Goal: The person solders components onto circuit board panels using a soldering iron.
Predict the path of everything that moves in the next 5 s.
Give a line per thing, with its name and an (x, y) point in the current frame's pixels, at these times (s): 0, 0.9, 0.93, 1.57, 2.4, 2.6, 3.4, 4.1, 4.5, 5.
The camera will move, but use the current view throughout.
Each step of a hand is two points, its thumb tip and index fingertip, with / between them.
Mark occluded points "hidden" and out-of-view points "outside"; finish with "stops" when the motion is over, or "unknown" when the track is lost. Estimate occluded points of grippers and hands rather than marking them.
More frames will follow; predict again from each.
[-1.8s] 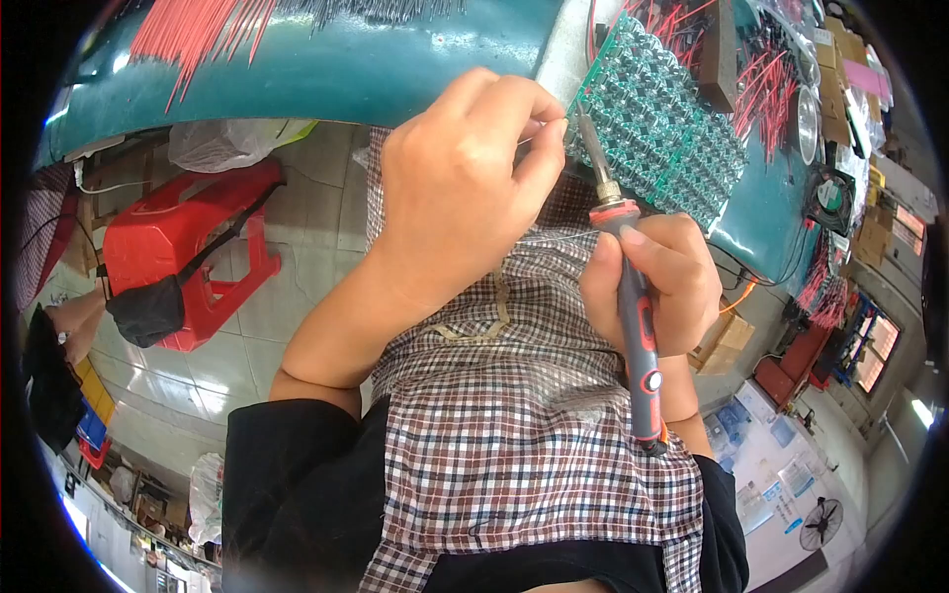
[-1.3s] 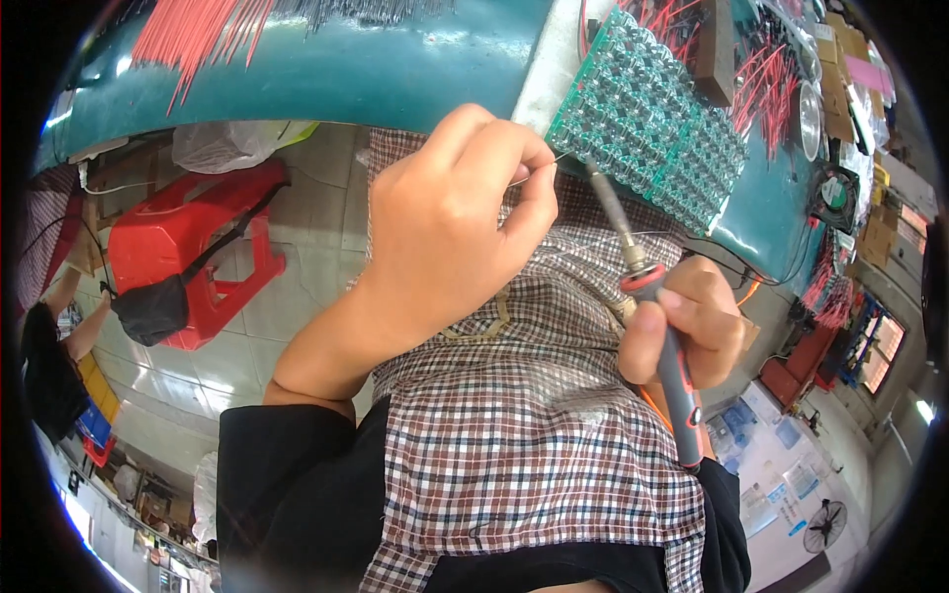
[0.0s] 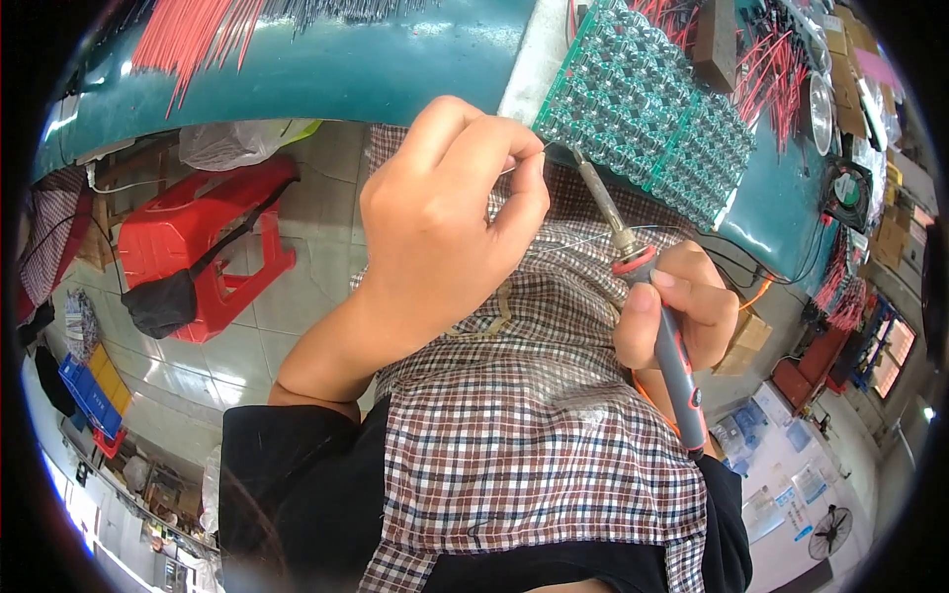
gray and red soldering iron: (651, 295) (673, 290) (673, 290) (687, 274) (685, 263) (686, 263) (691, 262) (704, 241) (702, 236) (677, 247)
thin silver solder wire: (544, 148) (556, 150) (556, 150) (562, 120) (560, 123) (566, 128) (572, 125) (583, 94) (583, 96) (545, 99)
left hand: (523, 169)/(524, 162) (534, 167)/(534, 159) (534, 167)/(534, 158) (535, 128)/(540, 117) (535, 134)/(541, 124) (540, 137)/(547, 127) (547, 134)/(551, 127) (550, 98)/(558, 85) (552, 103)/(559, 91) (509, 107)/(512, 99)
right hand: (620, 278)/(669, 276) (636, 254)/(677, 257) (637, 253)/(677, 255) (659, 236)/(698, 243) (648, 229)/(690, 233) (648, 229)/(690, 233) (655, 227)/(696, 231) (670, 207)/(714, 209) (664, 203)/(709, 205) (639, 212)/(685, 215)

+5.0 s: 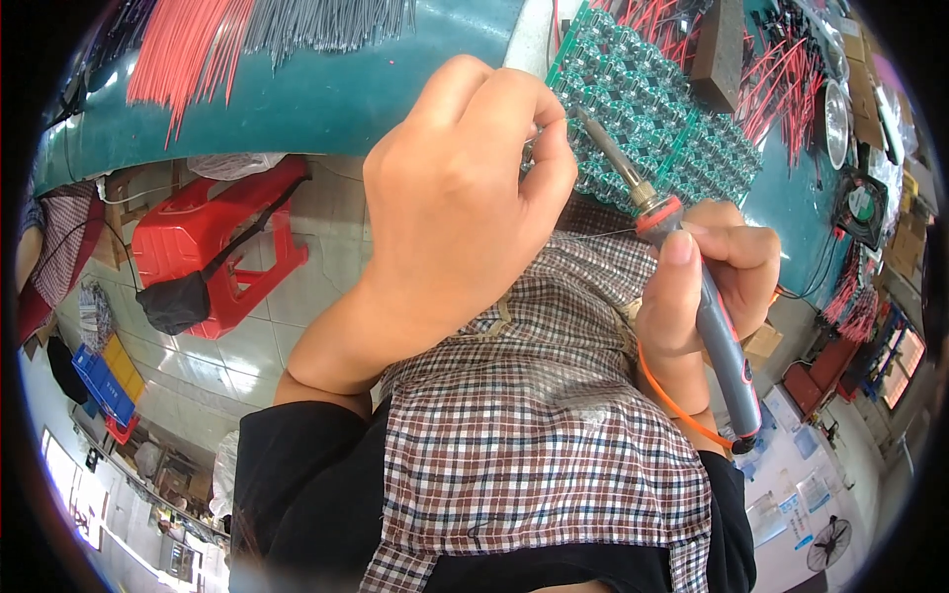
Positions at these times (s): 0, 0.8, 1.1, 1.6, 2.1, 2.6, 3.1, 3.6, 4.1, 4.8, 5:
gray and red soldering iron: (694, 271) (768, 261) (869, 245) (764, 225) (751, 226) (741, 269) (758, 248) (770, 226) (761, 212) (767, 216) (768, 218)
thin silver solder wire: (569, 117) (561, 100) (582, 87) (588, 86) (594, 85) (575, 118) (578, 112) (585, 80) (587, 73) (598, 76) (597, 78)
left hand: (533, 124)/(537, 117) (539, 111)/(536, 105) (551, 92)/(553, 85) unknown
right hand: (659, 235)/(704, 240) (754, 216)/(769, 229) (856, 205)/(862, 204) (724, 161)/(761, 193) (714, 163)/(753, 197) (705, 194)/(744, 233) (719, 167)/(752, 209) (740, 148)/(770, 192) (726, 141)/(758, 177) (738, 142)/(769, 186) (739, 142)/(770, 186)

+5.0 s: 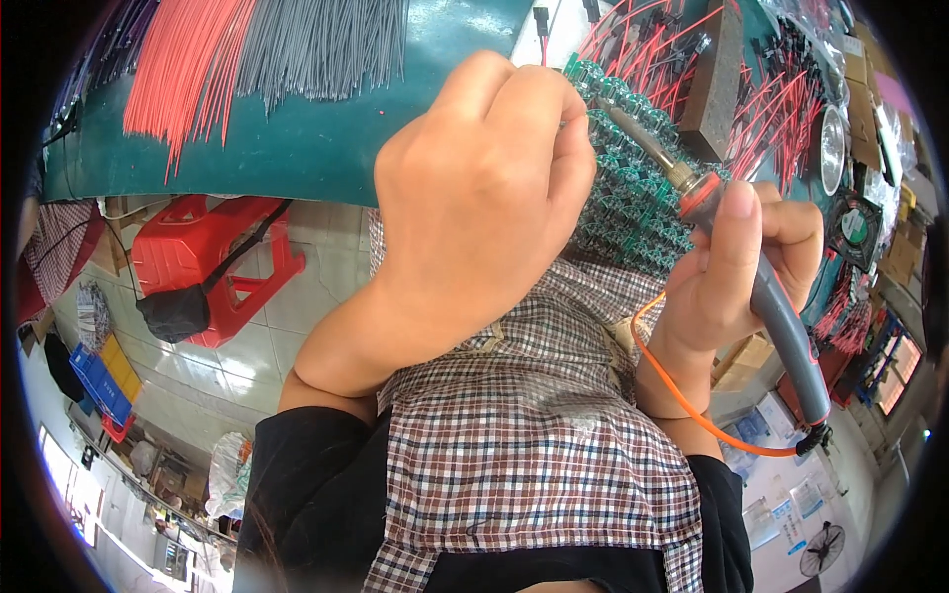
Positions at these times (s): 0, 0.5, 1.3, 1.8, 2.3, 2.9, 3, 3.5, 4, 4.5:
gray and red soldering iron: (749, 255) (762, 266) (739, 291) (742, 295) (742, 290) (740, 281) (742, 282) (717, 315) (718, 310) (718, 306)
thin silver solder wire: (589, 111) (590, 113) (589, 142) (586, 143) (594, 137) (605, 132) (606, 132) (579, 162) stops
left hand: (554, 123)/(558, 115) (557, 122)/(565, 117) (555, 152)/(559, 146) (553, 151)/(561, 147) (562, 146)/(568, 140) (572, 138)/(579, 133) (572, 139)/(579, 133) (543, 171)/(551, 170) (552, 166)/(560, 164) (550, 164)/(555, 164)
right hand: (726, 180)/(754, 223) (747, 188)/(765, 234) (722, 219)/(742, 259) (727, 229)/(749, 269) (723, 221)/(751, 258) (723, 212)/(749, 251) (726, 215)/(751, 253) (709, 261)/(730, 292) unknown

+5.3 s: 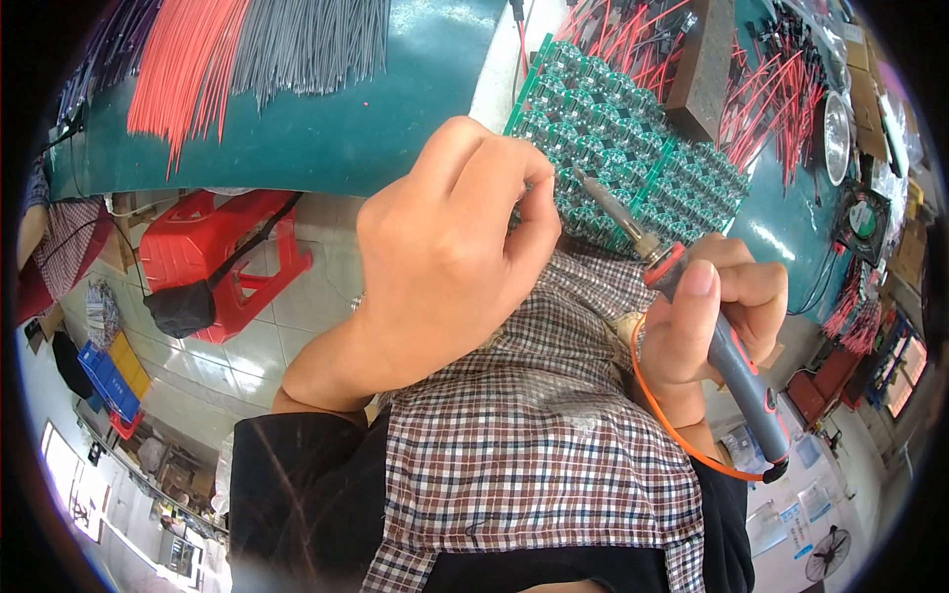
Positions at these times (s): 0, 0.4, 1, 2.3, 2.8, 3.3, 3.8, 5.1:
gray and red soldering iron: (706, 319) (697, 305) (698, 305) (678, 332) (676, 322) (688, 326) (694, 315) (665, 336)
thin silver solder wire: (556, 175) (557, 170) (561, 169) (545, 200) (550, 196) (551, 192) (561, 188) (537, 217)
left hand: (524, 183)/(533, 179) (528, 179)/(535, 169) (534, 176)/(538, 173) (519, 207)/(526, 203) (525, 204)/(524, 204) (526, 197)/(527, 200) (532, 194)/(533, 191) (514, 227)/(516, 224)
right hand: (678, 262)/(715, 289) (666, 251)/(706, 275) (674, 252)/(710, 278) (660, 285)/(688, 309) (645, 272)/(686, 293) (662, 276)/(696, 298) (666, 259)/(698, 286) (634, 290)/(674, 311)

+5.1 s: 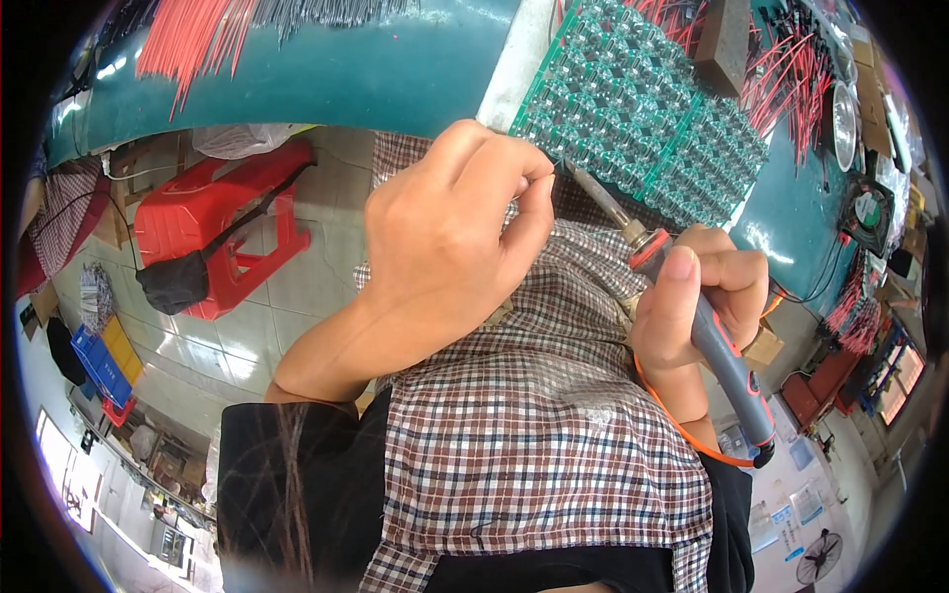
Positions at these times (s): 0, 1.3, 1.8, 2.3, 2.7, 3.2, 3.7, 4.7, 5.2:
gray and red soldering iron: (690, 299) (705, 295) (713, 322) (706, 307) (704, 308) (709, 305) (713, 307) (727, 293) (722, 283)
thin silver solder wire: (556, 172) (566, 167) (575, 182) (579, 176) (586, 176) (586, 172) (585, 172) (598, 155) (595, 146)
left hand: (530, 183)/(535, 177) (545, 174)/(545, 167) (552, 188)/(552, 187) (551, 193)/(552, 187) (556, 189)/(558, 184) (564, 188)/(562, 182) (564, 190)/(561, 187) (569, 170)/(568, 163) (571, 152)/(574, 146)
right hand: (657, 250)/(698, 273) (673, 242)/(708, 265) (695, 273)/(720, 298) (676, 260)/(709, 279) (676, 261)/(709, 282) (683, 257)/(713, 278) (686, 260)/(716, 281) (713, 242)/(733, 268) (697, 233)/(728, 255)

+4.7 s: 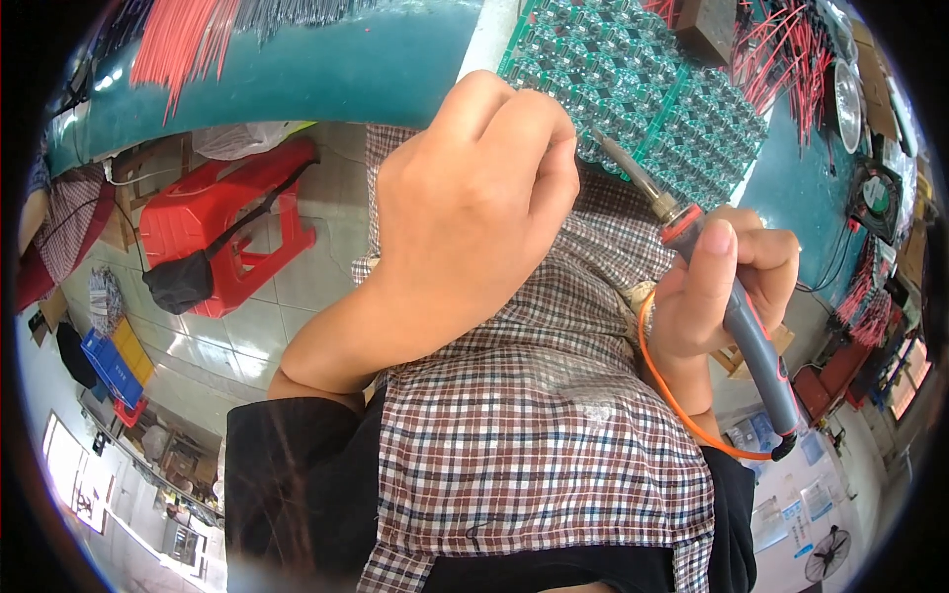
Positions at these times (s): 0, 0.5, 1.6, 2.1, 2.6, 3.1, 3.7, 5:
gray and red soldering iron: (724, 279) (718, 268) (743, 277) (739, 249) (742, 251) (741, 243) (743, 256) (742, 222)
thin silver solder wire: (578, 136) (577, 128) (585, 118) (586, 94) (591, 97) (598, 97) (573, 89) (588, 65)
left hand: (551, 154)/(547, 147) (552, 135)/(553, 129) (552, 127)/(548, 116) (556, 105)/(562, 91) (560, 108)/(568, 94) (565, 108)/(573, 94) (551, 95)/(548, 88) (553, 76)/(560, 65)
right hand: (706, 224)/(730, 252) (689, 215)/(724, 238) (739, 214)/(747, 248) (712, 186)/(744, 217) (728, 185)/(742, 220) (735, 177)/(742, 215) (719, 196)/(749, 226) (717, 157)/(748, 190)

